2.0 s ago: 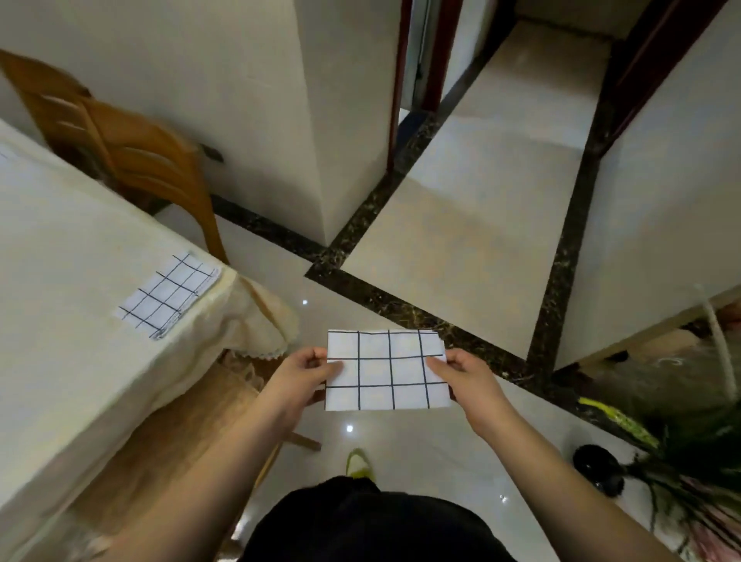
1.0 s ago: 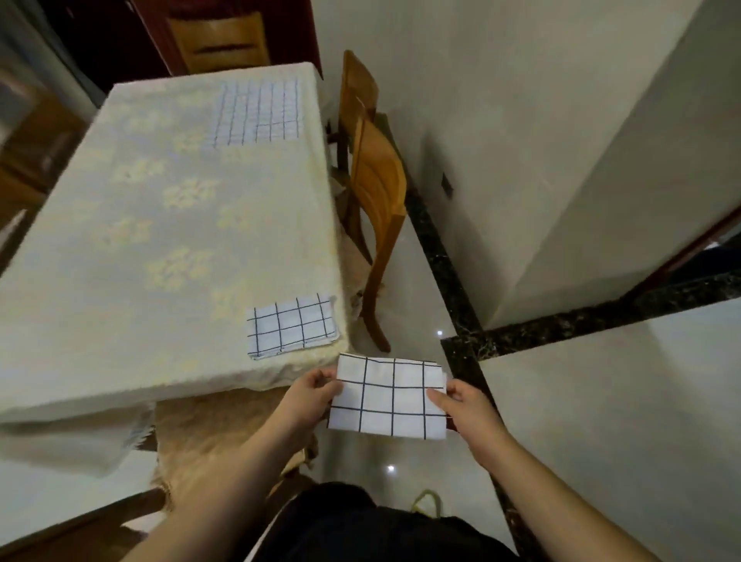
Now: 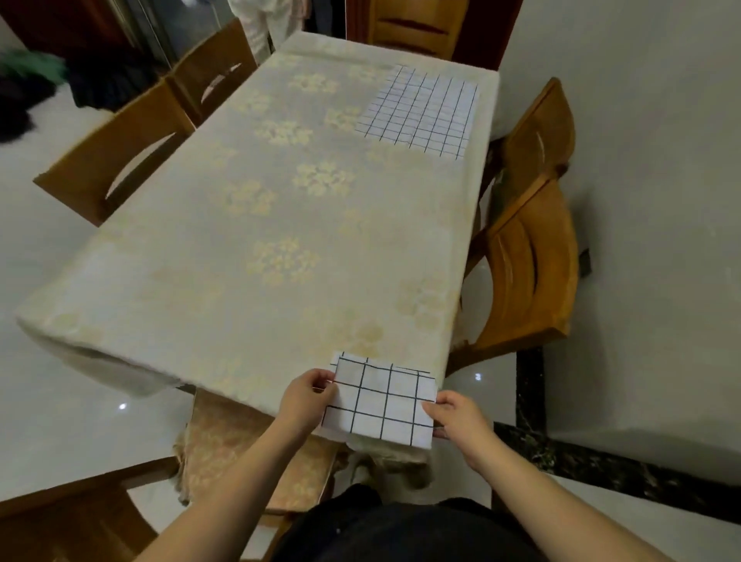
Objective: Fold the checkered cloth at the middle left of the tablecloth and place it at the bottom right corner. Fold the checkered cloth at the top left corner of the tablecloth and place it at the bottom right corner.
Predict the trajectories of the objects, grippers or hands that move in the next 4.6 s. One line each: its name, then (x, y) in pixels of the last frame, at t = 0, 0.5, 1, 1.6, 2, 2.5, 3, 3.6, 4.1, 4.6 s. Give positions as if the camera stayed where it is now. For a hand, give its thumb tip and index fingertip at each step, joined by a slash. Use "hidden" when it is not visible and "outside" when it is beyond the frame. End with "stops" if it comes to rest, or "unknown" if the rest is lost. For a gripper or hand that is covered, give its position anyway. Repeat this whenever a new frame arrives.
left hand: (333, 385)/(335, 378) (328, 371)/(327, 363) (330, 369)/(327, 349) (358, 390)/(359, 354) (360, 393)/(359, 356) (361, 393)/(361, 354) (363, 391)/(358, 365) (350, 499)/(316, 462) outside outside
right hand: (424, 404)/(423, 405) (410, 393)/(419, 399) (419, 376)/(435, 393) (369, 390)/(380, 361) (375, 393)/(386, 362) (373, 390)/(383, 354) (395, 399)/(400, 370) (370, 470)/(372, 435) outside outside

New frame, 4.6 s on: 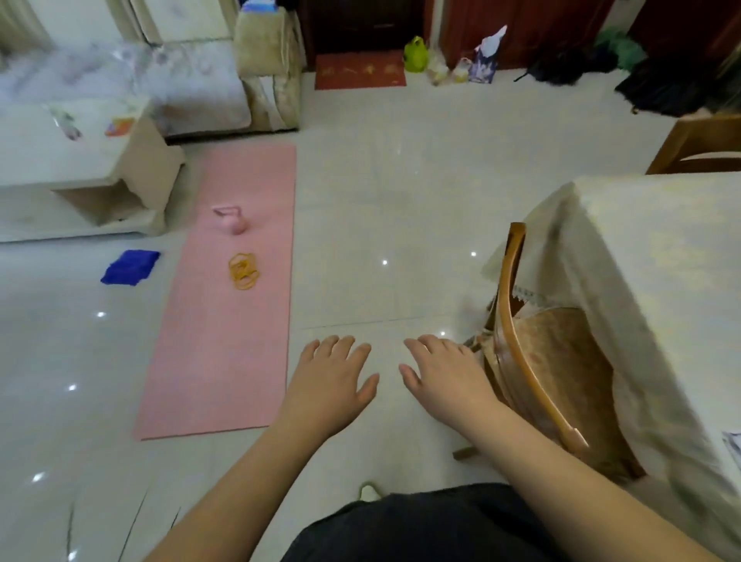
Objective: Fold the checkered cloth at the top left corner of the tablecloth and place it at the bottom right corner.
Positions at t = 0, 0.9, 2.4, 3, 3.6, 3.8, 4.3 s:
left hand: (376, 373)/(364, 347) (373, 219)/(365, 218) (508, 78)/(512, 80) (562, 47)/(571, 48) (642, 46)/(652, 50) (673, 46)/(683, 50) (724, 48)/(732, 53)
right hand: (400, 361)/(405, 335) (398, 219)/(402, 210) (521, 89)/(530, 90) (571, 57)/(584, 59) (647, 57)/(662, 61) (681, 54)/(693, 61) (737, 52)/outside

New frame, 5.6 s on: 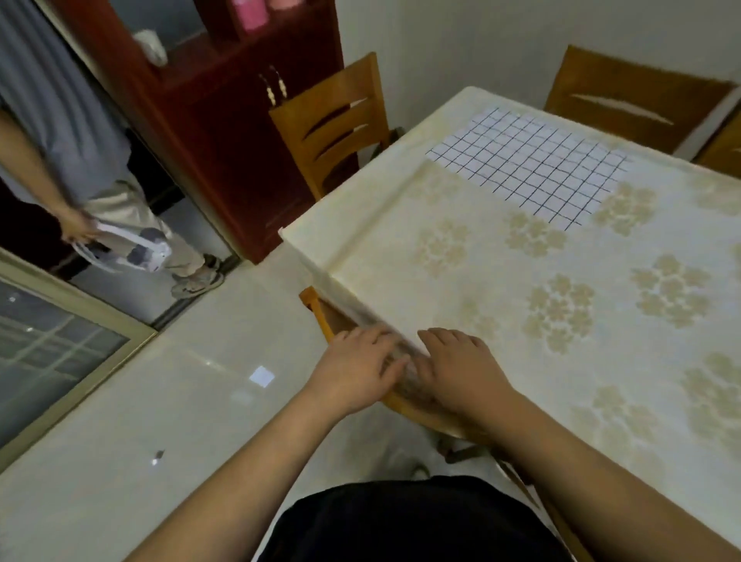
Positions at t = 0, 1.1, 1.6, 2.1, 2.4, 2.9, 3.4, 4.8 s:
white checkered cloth: (528, 165) (528, 165) (528, 165) (528, 165) (525, 152) (498, 187) (463, 224) (470, 240)
left hand: (407, 355)/(403, 332) (397, 237)/(413, 220) (459, 216)/(470, 203) (487, 213)/(491, 207) (494, 211)/(495, 203) (459, 261)/(465, 248) (403, 326)/(422, 314) (442, 224)/(443, 220)
right hand: (407, 353)/(416, 331) (412, 254)/(431, 263) (483, 219)/(505, 221) (516, 221)/(533, 222) (517, 221)/(532, 221) (483, 266)/(504, 268) (450, 314)/(460, 325) (497, 258)/(500, 256)

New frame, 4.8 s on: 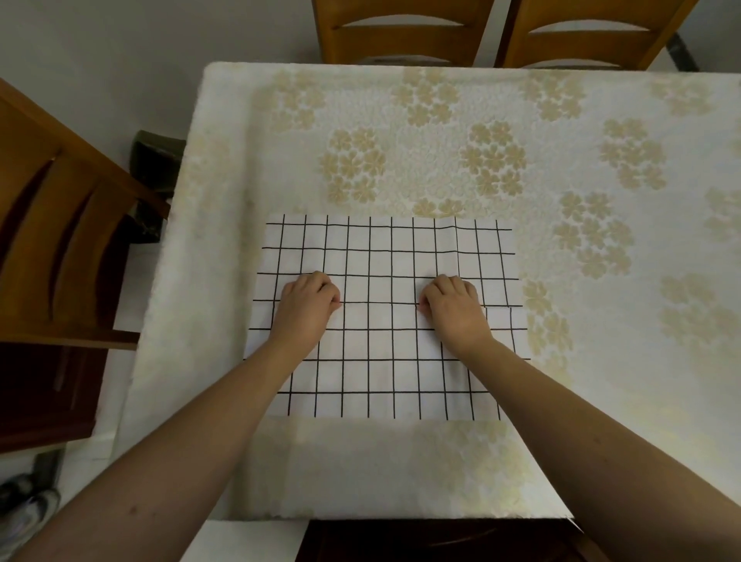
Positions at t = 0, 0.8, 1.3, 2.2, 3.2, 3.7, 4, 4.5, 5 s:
white checkered cloth: (388, 313) (385, 314) (381, 321) (388, 338) (376, 383) (376, 389) (380, 384) (385, 399) (436, 422)
left hand: (333, 306)/(332, 302) (346, 302)/(347, 304) (336, 310)/(340, 302) (278, 318)/(278, 317) (246, 430)/(264, 421) (232, 422)/(220, 404) (233, 412)/(222, 413) (253, 410)/(241, 388) (399, 433)/(405, 434)
right hand: (427, 309)/(430, 304) (433, 319)/(439, 308) (458, 331)/(458, 309) (508, 315)/(510, 314) (523, 448)/(503, 438) (390, 467)/(385, 429) (367, 472)/(383, 434) (376, 454)/(389, 412) (427, 386)/(410, 390)

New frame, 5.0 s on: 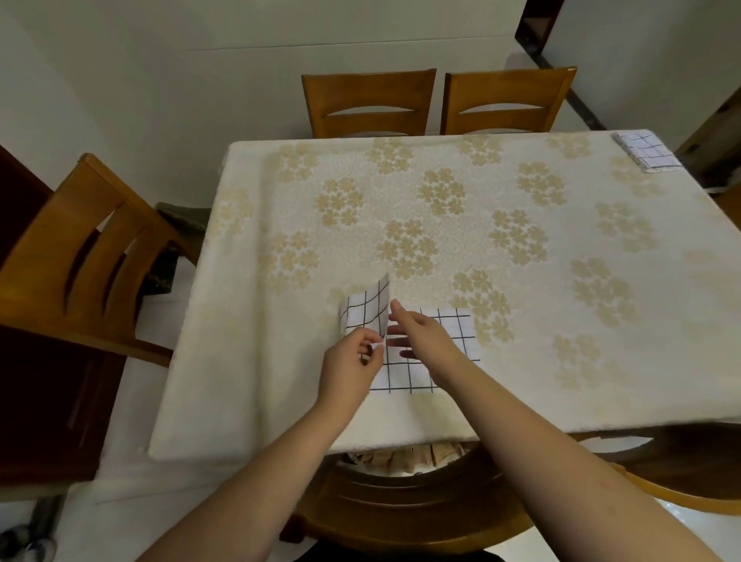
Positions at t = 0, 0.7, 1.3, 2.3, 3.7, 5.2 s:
white checkered cloth: (405, 345) (426, 346) (430, 348) (426, 348) (420, 354) (384, 363)
left hand: (379, 346)/(382, 342) (396, 367)/(388, 344) (400, 367)/(395, 339) (400, 370)/(394, 339) (397, 314)/(392, 316) (340, 350)/(342, 350)
right hand: (392, 303)/(384, 320) (475, 342)/(469, 345) (487, 351)/(482, 356) (441, 363)/(449, 334) (463, 375)/(463, 377) (426, 362)/(439, 368)

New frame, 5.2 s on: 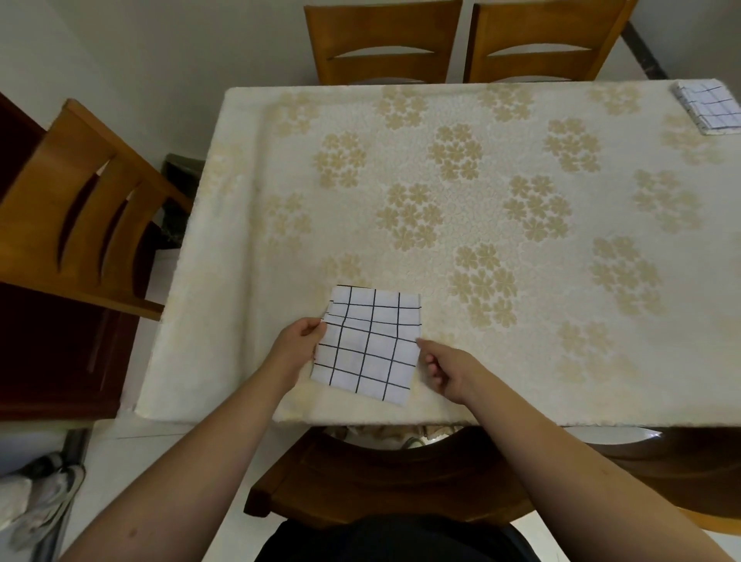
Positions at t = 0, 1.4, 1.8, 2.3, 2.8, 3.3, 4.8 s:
white checkered cloth: (369, 342) (390, 328) (390, 330) (397, 324) (390, 327) (390, 345) outside
left hand: (324, 325)/(327, 324) (347, 344)/(338, 342) (345, 335)/(345, 340) (360, 319)/(355, 308) (344, 312)/(347, 312) (348, 328)/(349, 331) outside
right hand: (415, 343)/(426, 351) (410, 340)/(416, 316) (409, 345)/(417, 312) (425, 325)/(448, 298) (423, 321)/(416, 320) (432, 350)/(427, 354) outside

